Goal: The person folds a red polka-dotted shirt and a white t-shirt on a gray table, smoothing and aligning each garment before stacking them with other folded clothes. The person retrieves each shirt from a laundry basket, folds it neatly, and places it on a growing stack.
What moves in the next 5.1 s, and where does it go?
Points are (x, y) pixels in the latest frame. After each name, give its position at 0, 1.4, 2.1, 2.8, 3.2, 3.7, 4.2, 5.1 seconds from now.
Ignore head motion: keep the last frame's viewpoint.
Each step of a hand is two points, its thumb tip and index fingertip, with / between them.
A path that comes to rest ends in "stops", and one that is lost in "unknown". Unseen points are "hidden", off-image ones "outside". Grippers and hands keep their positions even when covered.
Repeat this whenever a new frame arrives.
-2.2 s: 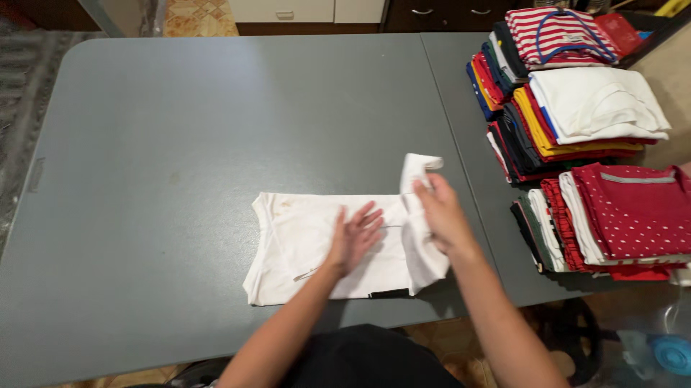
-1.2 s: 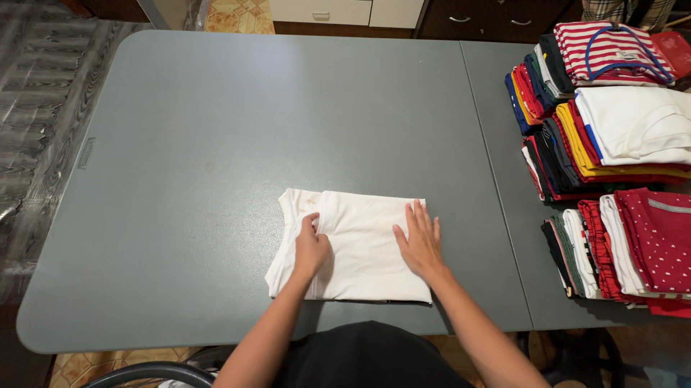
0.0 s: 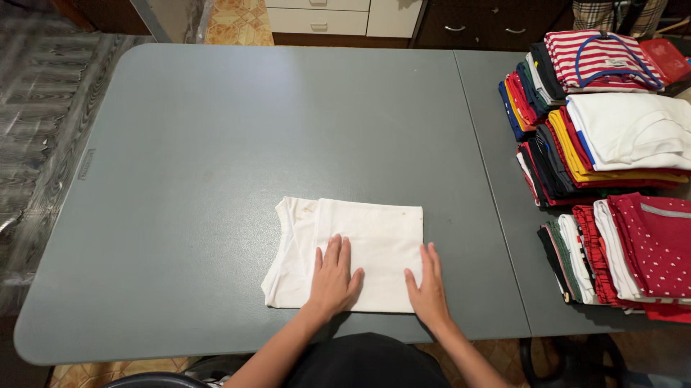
white t-shirt with red and black print: (348, 257) (361, 251) (348, 264) (353, 259) (439, 215) (411, 242) (371, 260) (358, 261)
left hand: (360, 269)/(344, 239) (317, 236)/(356, 238) (345, 268)/(340, 240) (359, 267)/(340, 239) (370, 268)/(361, 245) (371, 263)/(364, 250) (323, 244)/(315, 229) (324, 288)/(311, 284)
right hand: (407, 269)/(424, 246) (342, 249)/(360, 214) (356, 243)/(366, 217) (378, 253)/(379, 252) (439, 218)/(449, 201) (407, 261)/(415, 240) (383, 293)/(380, 296) (398, 259)/(407, 257)

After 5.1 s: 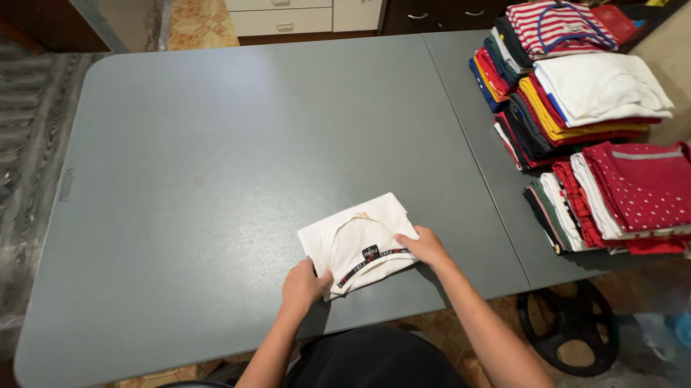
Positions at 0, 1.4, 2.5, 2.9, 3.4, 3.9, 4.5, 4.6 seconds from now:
white t-shirt with red and black print: (360, 245) (652, 189) (633, 187) stops
left hand: (330, 274)/(316, 273) (690, 195)/(680, 153) outside outside (526, 208)/(507, 174) (298, 329)/(262, 313) outside outside
right hand: (397, 237)/(405, 236) outside outside outside/(690, 148) (530, 200)/(519, 173) (296, 330)/(264, 311) outside outside

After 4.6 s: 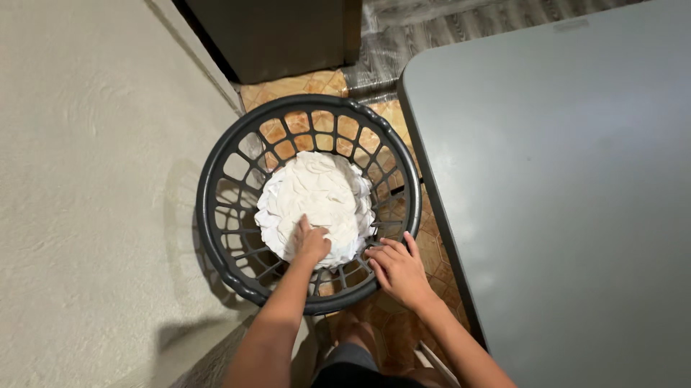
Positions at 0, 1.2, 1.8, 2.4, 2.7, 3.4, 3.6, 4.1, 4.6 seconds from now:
cream t-shirt with faded print: (315, 205) outside outside outside outside outside outside outside outside
left hand: (328, 242)/(328, 233) (367, 240)/(372, 211) (574, 300)/(540, 296) (557, 380)/(568, 351) outside outside outside outside outside
right hand: (373, 264)/(368, 254) (490, 288)/(481, 262) outside outside outside outside outside outside outside

